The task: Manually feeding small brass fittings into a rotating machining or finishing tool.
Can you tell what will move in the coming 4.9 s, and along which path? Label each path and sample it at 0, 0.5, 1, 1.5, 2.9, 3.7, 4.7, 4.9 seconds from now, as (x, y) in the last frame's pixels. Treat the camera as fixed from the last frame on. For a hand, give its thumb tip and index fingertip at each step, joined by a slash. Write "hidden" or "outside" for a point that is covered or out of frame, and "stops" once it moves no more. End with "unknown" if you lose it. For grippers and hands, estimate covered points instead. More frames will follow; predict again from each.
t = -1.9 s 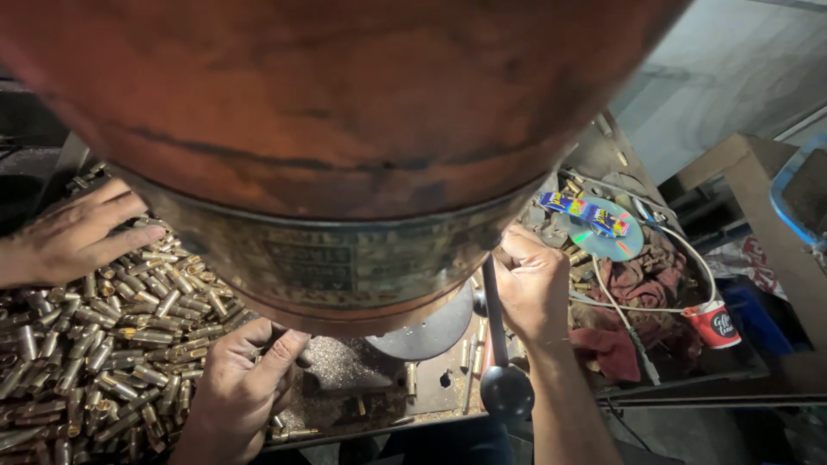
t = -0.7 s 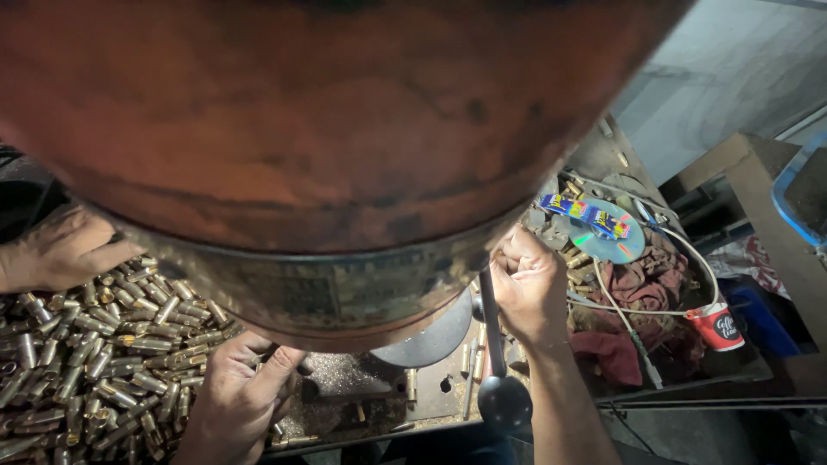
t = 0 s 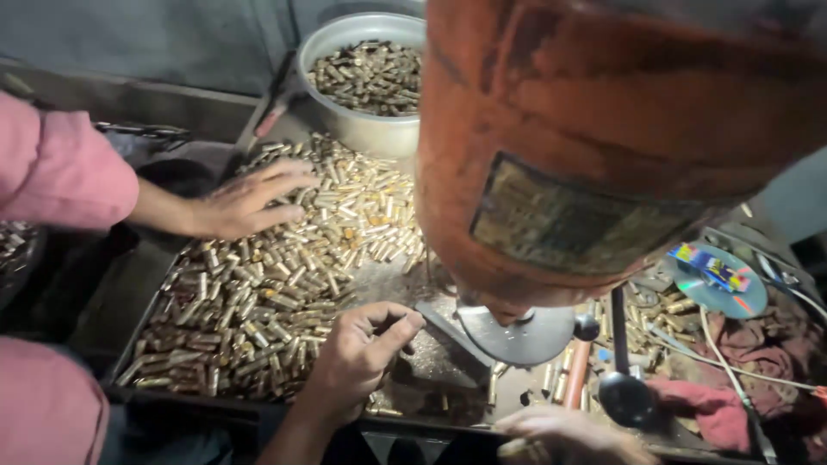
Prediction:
feed lever with black ball knob: (622, 371) (622, 371) (622, 371) (622, 371) (614, 366) (587, 351) (614, 373) (613, 377)
left hand: (415, 321)/(421, 329) (411, 316)/(415, 326) (389, 277)/(388, 267) (363, 245)/(363, 246) (452, 316)/(448, 298) (448, 324)/(446, 305) (373, 258)/(375, 264) (398, 286)/(396, 282)
right hand: (594, 450)/(559, 416) (304, 440)/(313, 401) outside/(377, 453) (716, 462)/(639, 365) (650, 384)/(592, 282) (572, 359)/(558, 296) (659, 410)/(559, 308) (687, 425)/(551, 305)

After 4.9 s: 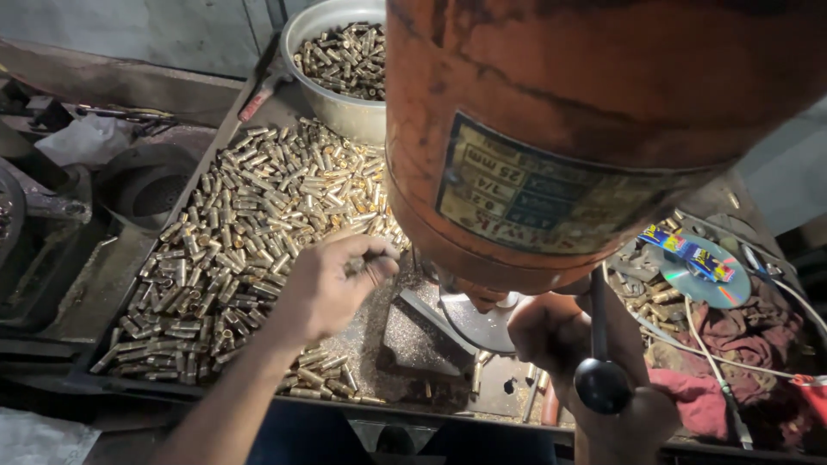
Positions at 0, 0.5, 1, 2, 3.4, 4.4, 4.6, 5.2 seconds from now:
feed lever with black ball knob: (600, 357) (594, 354) (563, 324) (599, 355) (565, 317) (599, 356) stops
small brass fitting: (380, 258) (441, 293) (441, 298) hidden hidden hidden hidden hidden
left hand: (385, 270)/(383, 266) (434, 304)/(429, 285) (433, 308)/(432, 292) (361, 255)/(367, 252) (433, 307)/(430, 288) (351, 233)/(356, 247) (351, 241)/(353, 252) (428, 298)/(427, 280)
right hand: (673, 402)/(539, 287) (611, 383)/(550, 272) (537, 348)/(539, 265) (650, 388)/(554, 279) (547, 343)/(560, 246) (646, 388)/(557, 272) (644, 383)/(557, 270) (686, 407)/(554, 267)

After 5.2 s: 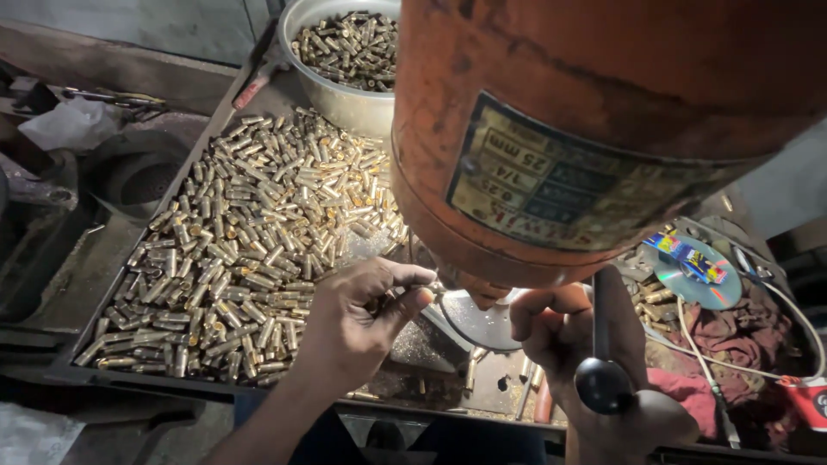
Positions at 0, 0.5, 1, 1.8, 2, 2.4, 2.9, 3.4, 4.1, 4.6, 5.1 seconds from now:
feed lever with black ball knob: (601, 355) (566, 323) (593, 355) (594, 355) (601, 359) (590, 352) (565, 323) (596, 356) (597, 351) (600, 352) (573, 341)
small brass fitting: hidden hidden hidden hidden (407, 274) (434, 292) (440, 295) (413, 269) hidden hidden hidden
left hand: (427, 298)/(426, 279) (432, 303)/(429, 286) (414, 289)/(415, 273) (383, 241)/(381, 238) (399, 276)/(400, 268) (431, 299)/(427, 282) (434, 302)/(431, 286) (400, 266)/(403, 257) (360, 234)/(363, 244) (417, 296)/(420, 279) (434, 300)/(428, 281)
right hand: (690, 413)/(554, 268) (556, 351)/(561, 251) (631, 380)/(556, 251) (639, 387)/(559, 287) (647, 388)/(562, 258) (631, 382)/(549, 282) (556, 346)/(565, 253) (644, 381)/(561, 307) (650, 381)/(558, 300) (658, 383)/(564, 314) (586, 370)/(567, 258)

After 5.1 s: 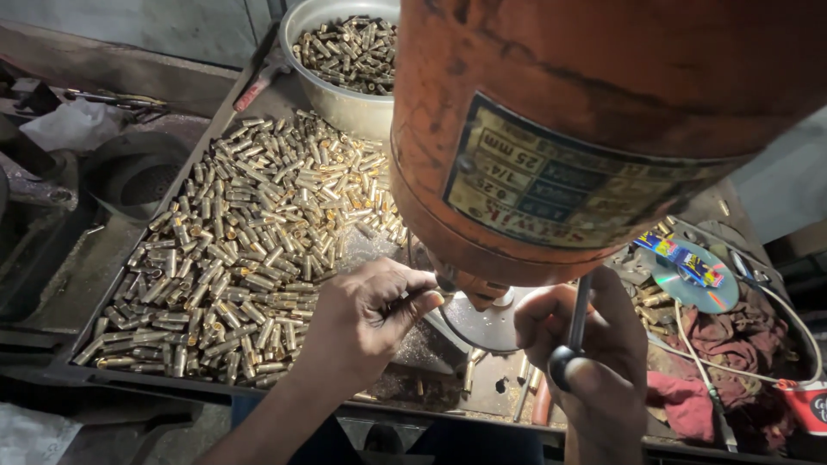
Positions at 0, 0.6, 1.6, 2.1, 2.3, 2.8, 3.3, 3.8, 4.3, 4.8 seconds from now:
feed lever with black ball knob: (574, 340) (595, 354) (616, 332) (603, 337) (610, 346) (602, 349) (601, 352) (591, 350) (564, 320) (591, 351)
small brass fitting: hidden hidden hidden hidden hidden hidden hidden (434, 286) (439, 289) (405, 269)
right hand: (586, 368)/(568, 258) (644, 382)/(556, 280) (659, 361)/(569, 260) (654, 368)/(579, 244) (656, 374)/(571, 250) (663, 381)/(567, 242) (658, 380)/(554, 265) (576, 323)/(542, 271) (555, 355)/(553, 258) (641, 380)/(550, 289)

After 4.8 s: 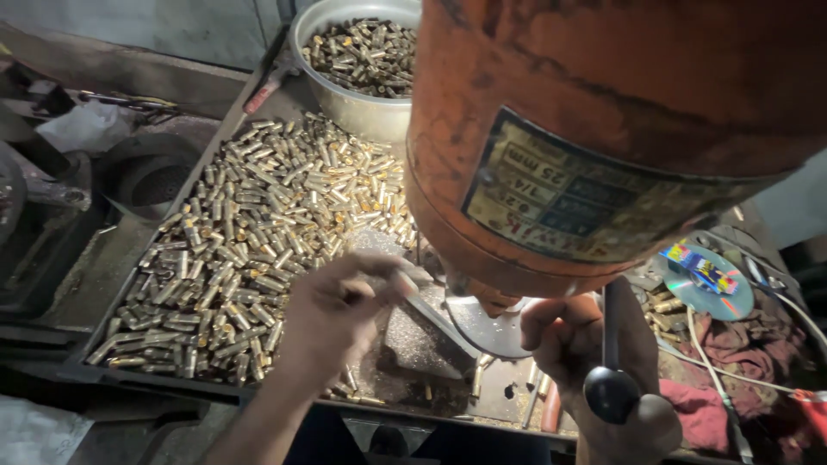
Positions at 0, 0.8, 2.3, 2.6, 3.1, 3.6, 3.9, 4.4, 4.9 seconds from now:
feed lever with black ball knob: (610, 364) (612, 363) (610, 364) (610, 361) (606, 359) (609, 360) (580, 337) (609, 364) (615, 365)
left hand: (403, 290)/(404, 276) (344, 251)/(360, 245) (443, 307)/(445, 289) (376, 231)/(375, 245) (391, 252)/(388, 233) (442, 302)/(439, 283) (443, 305)/(440, 286) (437, 308)/(443, 294) (344, 256)/(340, 267)
right hand: (664, 397)/(566, 299) (669, 398)/(567, 295) (668, 403)/(569, 306) (674, 405)/(591, 353) (661, 402)/(586, 346) (646, 396)/(580, 330) (572, 364)/(571, 263) (656, 399)/(564, 288) (658, 398)/(566, 285)

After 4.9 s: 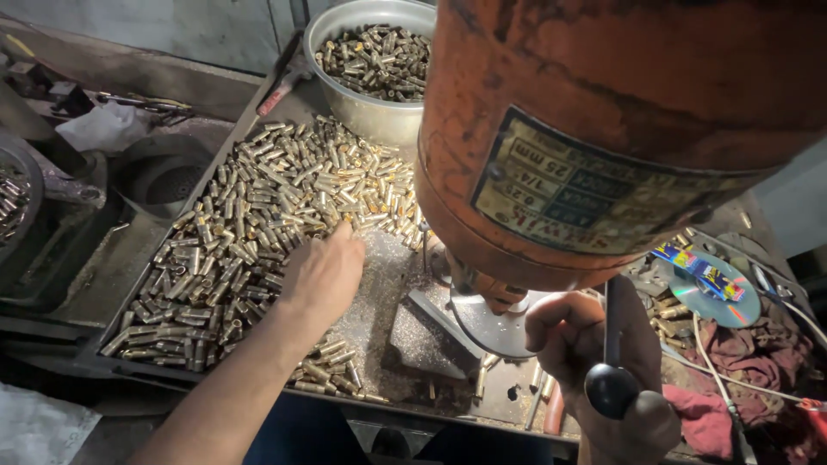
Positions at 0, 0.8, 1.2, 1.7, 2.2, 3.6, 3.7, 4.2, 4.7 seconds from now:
feed lever with black ball knob: (611, 360) (599, 351) (576, 319) (609, 354) (604, 357) (575, 320) (597, 353) (611, 355) (608, 353)
small brass fitting: hidden hidden hidden hidden (365, 261) (451, 293) (450, 291) hidden hidden
left hand: (347, 254)/(344, 265) (442, 297)/(439, 278) (443, 299)/(441, 280) (357, 241)/(352, 249) (369, 272)/(357, 272) (440, 299)/(437, 281) (440, 298)/(435, 278) (352, 259)/(352, 251) (361, 249)/(367, 243)
right hand: (651, 390)/(565, 283) (609, 370)/(577, 325) (559, 344)/(573, 253) (674, 397)/(568, 275) (661, 390)/(585, 339) (564, 350)/(561, 270) (620, 376)/(576, 307) (656, 387)/(575, 265) (655, 386)/(582, 329)

